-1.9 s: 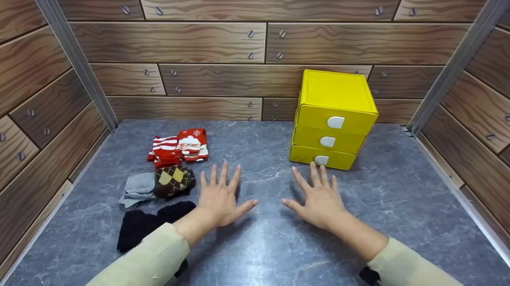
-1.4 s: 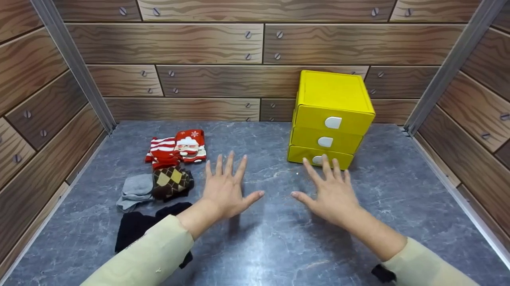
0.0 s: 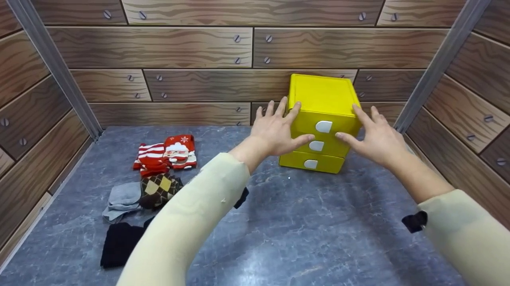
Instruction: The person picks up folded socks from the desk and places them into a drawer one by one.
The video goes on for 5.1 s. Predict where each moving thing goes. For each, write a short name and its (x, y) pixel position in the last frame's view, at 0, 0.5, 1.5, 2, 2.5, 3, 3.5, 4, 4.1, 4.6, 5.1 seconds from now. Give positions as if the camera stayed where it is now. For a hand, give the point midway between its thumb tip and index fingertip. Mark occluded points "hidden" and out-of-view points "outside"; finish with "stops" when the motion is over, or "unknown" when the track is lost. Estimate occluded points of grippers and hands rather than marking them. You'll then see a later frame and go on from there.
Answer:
yellow three-drawer cabinet: (321, 123) (321, 123) (311, 124) (288, 128) (266, 133) (257, 136) (256, 137) (252, 132) stops
yellow drawer with white handle: (323, 125) (323, 125) (314, 129) (291, 133) (269, 138) (261, 140) stops
left hand: (311, 123) (312, 122) (300, 128) (277, 134) (255, 140) (247, 140) (249, 140) (249, 141) (249, 141) (249, 140) (258, 140)
right hand: (351, 124) (349, 126) (339, 131) (316, 134) (298, 138) (291, 140) (292, 138) (294, 106) (292, 105) (283, 112) (283, 112)

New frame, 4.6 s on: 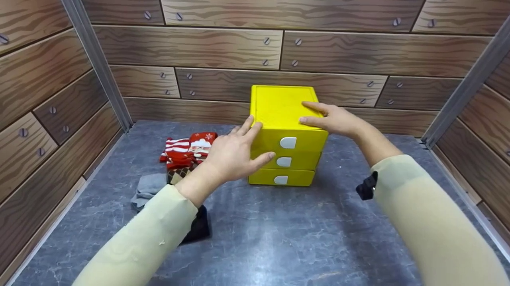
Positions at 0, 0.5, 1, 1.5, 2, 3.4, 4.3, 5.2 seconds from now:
yellow drawer with white handle: (288, 141) (288, 141) (288, 141) (289, 142) (292, 151) (293, 164) stops
left hand: (274, 141) (284, 142) (295, 149) (297, 150) (300, 168) (303, 193) (239, 183) (164, 214)

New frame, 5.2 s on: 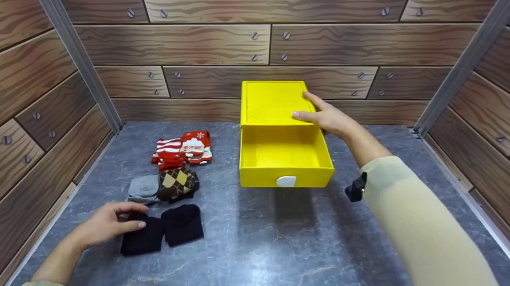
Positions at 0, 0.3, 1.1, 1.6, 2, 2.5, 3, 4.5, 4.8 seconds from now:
folded black socks: (143, 236) (143, 236) (145, 233) (146, 222) (152, 201) (193, 170) (245, 143) (302, 156) (302, 157)
left hand: (158, 216) (157, 221) (160, 222) (158, 211) (164, 191) (202, 161) (252, 135) (308, 155) (307, 160)

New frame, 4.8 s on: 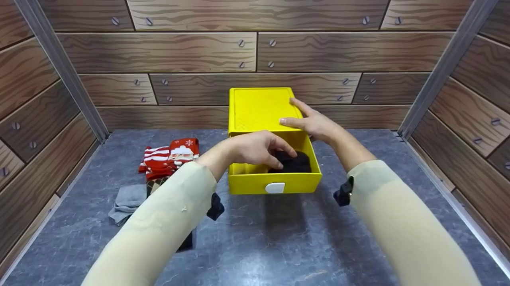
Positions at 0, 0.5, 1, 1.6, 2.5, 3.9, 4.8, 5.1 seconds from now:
folded black socks: (186, 241) (186, 241) (186, 241) (186, 241) (186, 241) (186, 241) (183, 225) (184, 224)
left hand: (295, 165) (295, 160) (272, 144) (201, 165) (169, 216) (183, 231) stops

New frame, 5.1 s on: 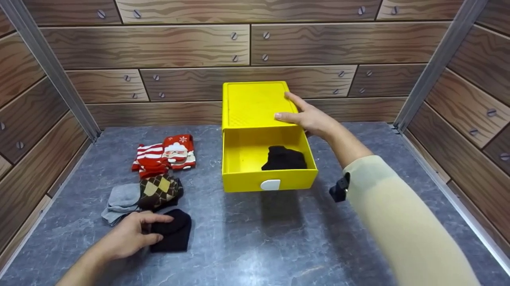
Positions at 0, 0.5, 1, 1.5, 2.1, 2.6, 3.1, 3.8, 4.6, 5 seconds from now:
folded black socks: (171, 231) (179, 224) (183, 199) (190, 156) (232, 135) (247, 148) (248, 154) (246, 157) stops
left hand: (179, 230) (184, 222) (187, 199) (194, 159) (233, 138) (248, 149) (251, 157) (250, 163) (247, 151) (254, 157)

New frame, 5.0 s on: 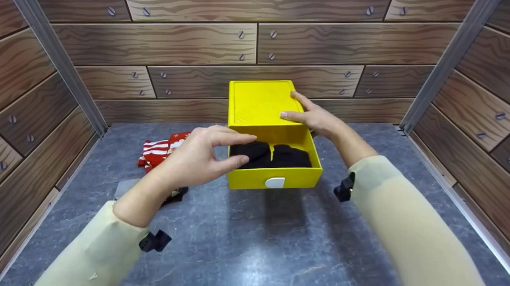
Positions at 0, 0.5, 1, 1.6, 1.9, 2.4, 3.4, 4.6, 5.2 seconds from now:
yellow drawer with white handle: (274, 160) (274, 160) (274, 160) (274, 160) (274, 160) (274, 157) (270, 146) (267, 138) (266, 136)
left hand: (260, 154) (273, 184) (279, 192) (284, 187) (284, 184) (283, 176) (279, 155) (275, 143) (275, 139)
right hand: (295, 108) (295, 109) (294, 109) (295, 109) (295, 108) (294, 108) (294, 108) (294, 112) (294, 125)

